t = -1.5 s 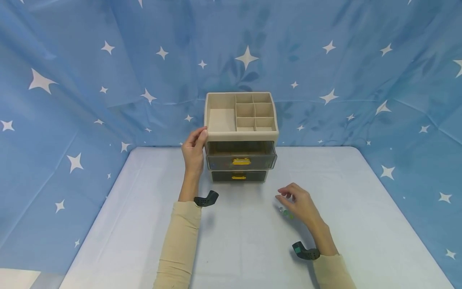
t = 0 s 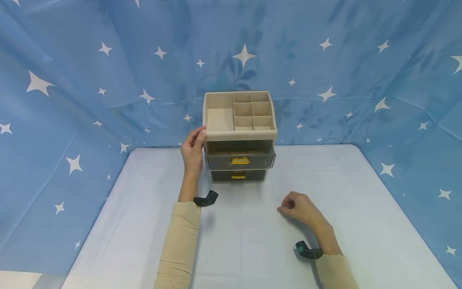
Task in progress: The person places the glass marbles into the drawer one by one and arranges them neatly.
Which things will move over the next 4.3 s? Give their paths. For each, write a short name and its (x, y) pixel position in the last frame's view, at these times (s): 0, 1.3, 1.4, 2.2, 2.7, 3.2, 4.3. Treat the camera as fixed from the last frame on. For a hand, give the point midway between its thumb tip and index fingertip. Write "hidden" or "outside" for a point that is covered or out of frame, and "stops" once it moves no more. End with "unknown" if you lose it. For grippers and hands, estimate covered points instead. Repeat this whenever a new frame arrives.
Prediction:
small dark teal glass marble: hidden (278, 197) (277, 195) (276, 184) (277, 171) (275, 155) hidden
right hand: (286, 209) (282, 199) (281, 198) (280, 186) (282, 171) (280, 156) (274, 153)

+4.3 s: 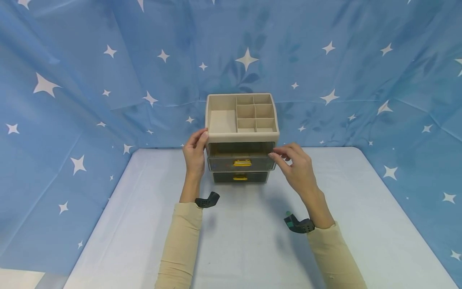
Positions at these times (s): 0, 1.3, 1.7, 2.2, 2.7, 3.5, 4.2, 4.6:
right hand: (276, 154) (283, 165) (284, 172) (286, 178) (286, 184) (287, 194) (287, 205) (288, 211)

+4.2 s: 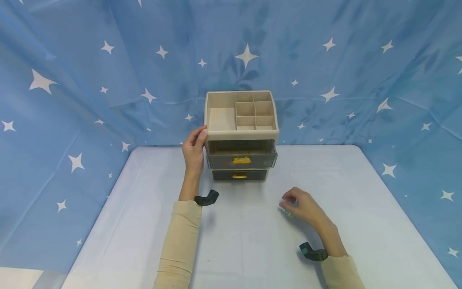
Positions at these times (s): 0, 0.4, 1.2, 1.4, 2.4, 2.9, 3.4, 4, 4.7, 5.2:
teal green glass marble: (287, 212) hidden hidden hidden (283, 200) (281, 190) (279, 179) (279, 166) (274, 151) hidden
right hand: (287, 203) (287, 209) (291, 214) (291, 213) (287, 202) (286, 191) (284, 182) (284, 167) (279, 153) (275, 152)

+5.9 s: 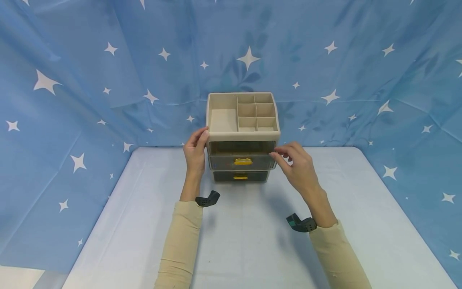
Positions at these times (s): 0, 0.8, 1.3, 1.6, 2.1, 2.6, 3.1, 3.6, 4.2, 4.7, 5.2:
right hand: (277, 154) (284, 154) (290, 161) (294, 165) (296, 175) (298, 183) (299, 191) (300, 198) (297, 209) (296, 215) (296, 218)

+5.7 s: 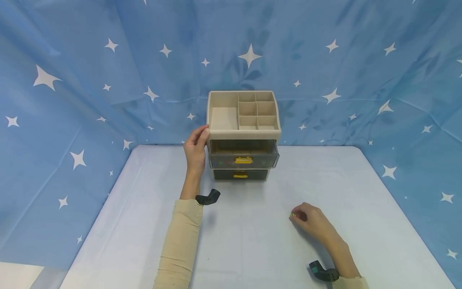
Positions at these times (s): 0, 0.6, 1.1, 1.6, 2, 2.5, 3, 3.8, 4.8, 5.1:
lime green glass marble: (293, 215) (293, 215) (292, 213) (290, 208) (288, 199) (286, 189) (283, 179) (279, 155) (275, 152) hidden
right hand: (296, 217) (296, 218) (295, 216) (293, 210) (291, 201) (289, 192) (287, 181) (283, 157) (278, 154) (277, 155)

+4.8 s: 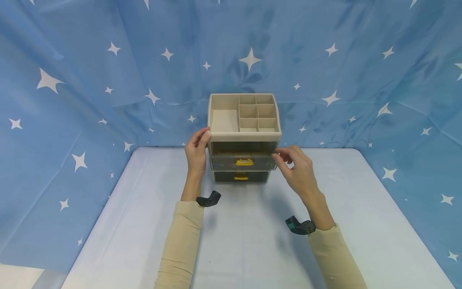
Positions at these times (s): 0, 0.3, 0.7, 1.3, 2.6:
left hand: (212, 131) (212, 131) (212, 131) (211, 134) (217, 145)

